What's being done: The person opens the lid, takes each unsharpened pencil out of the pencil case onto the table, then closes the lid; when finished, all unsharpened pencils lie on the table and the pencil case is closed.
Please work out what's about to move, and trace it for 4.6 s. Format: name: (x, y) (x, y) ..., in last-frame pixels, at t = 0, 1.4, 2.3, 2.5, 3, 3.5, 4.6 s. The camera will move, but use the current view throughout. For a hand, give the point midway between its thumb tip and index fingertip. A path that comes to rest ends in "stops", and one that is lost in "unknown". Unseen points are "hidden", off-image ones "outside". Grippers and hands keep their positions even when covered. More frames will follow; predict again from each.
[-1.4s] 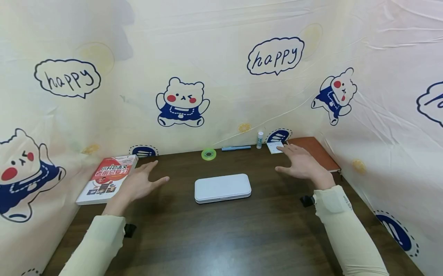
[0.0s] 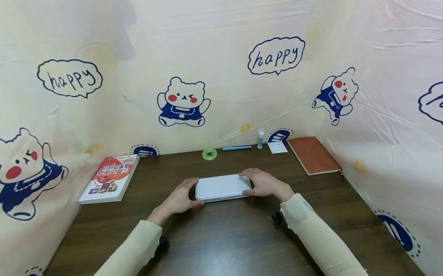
left hand: (193, 190) (202, 188) stops
right hand: (234, 184) (219, 188) (219, 189) unknown

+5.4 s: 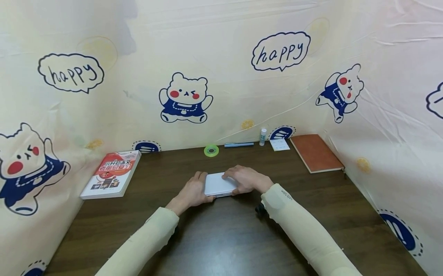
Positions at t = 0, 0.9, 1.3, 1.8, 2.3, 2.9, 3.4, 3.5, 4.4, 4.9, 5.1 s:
dark patterned unsharpened pencil: hidden hidden hidden hidden hidden hidden (222, 183) (222, 183) (225, 181) (247, 173) (254, 172)
left hand: (203, 185) (200, 184) (195, 183) (194, 184) (197, 180) (197, 180) (195, 180) stops
right hand: (219, 186) (222, 179) (227, 168) (236, 158) (242, 163) (234, 181) (232, 183) (232, 183) (236, 178) (251, 172) (259, 170)

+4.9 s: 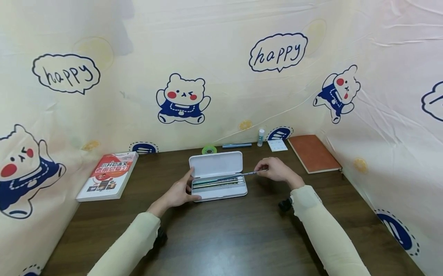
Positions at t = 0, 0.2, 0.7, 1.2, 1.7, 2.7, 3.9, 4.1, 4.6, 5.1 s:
dark patterned unsharpened pencil: (245, 174) (252, 173) (268, 172) (270, 175) stops
black unsharpened pencil: hidden hidden hidden hidden hidden (217, 186) (217, 186) (217, 185) (221, 183) (239, 178)
right hand: (249, 173) (257, 171) (277, 170) (278, 174) (275, 174) (242, 174) (228, 185) (227, 185) (231, 182) (247, 175)

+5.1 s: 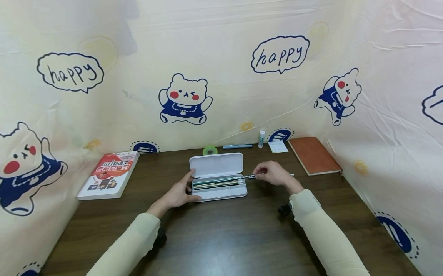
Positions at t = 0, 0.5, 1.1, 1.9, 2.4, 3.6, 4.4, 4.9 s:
black unsharpened pencil: (240, 179) (264, 175) (271, 180) stops
right hand: (248, 175) (272, 173) (280, 178) (275, 177) (256, 174) (227, 183) stops

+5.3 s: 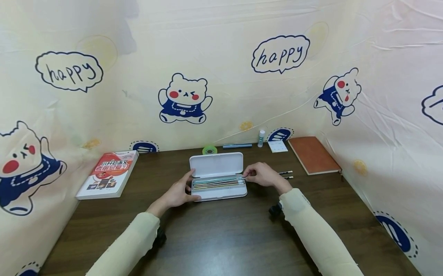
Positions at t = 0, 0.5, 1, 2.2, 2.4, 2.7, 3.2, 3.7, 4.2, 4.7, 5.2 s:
dark unsharpened pencil: (227, 180) (252, 177) (271, 179) stops
yellow unsharpened pencil: hidden (217, 184) (217, 184) (217, 184) (217, 184) (217, 184) (217, 184) (217, 184) (218, 185) (221, 184) (240, 181)
right hand: (238, 179) (259, 176) (278, 178) (271, 176) (264, 175) (252, 175) (234, 182) (229, 186) (229, 186) (232, 184) (249, 179)

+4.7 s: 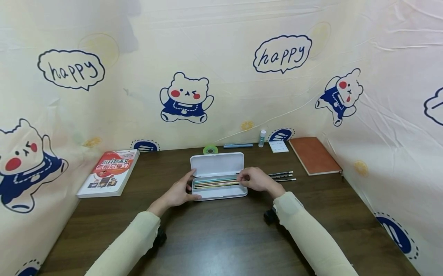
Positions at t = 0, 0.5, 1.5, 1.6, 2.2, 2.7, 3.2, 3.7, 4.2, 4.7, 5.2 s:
yellow unsharpened pencil: (221, 183) (240, 180) (273, 183) stops
right hand: (233, 183) (250, 179) (284, 182) (283, 182) (282, 183) (274, 177) (254, 177) (235, 181) (231, 183) stops

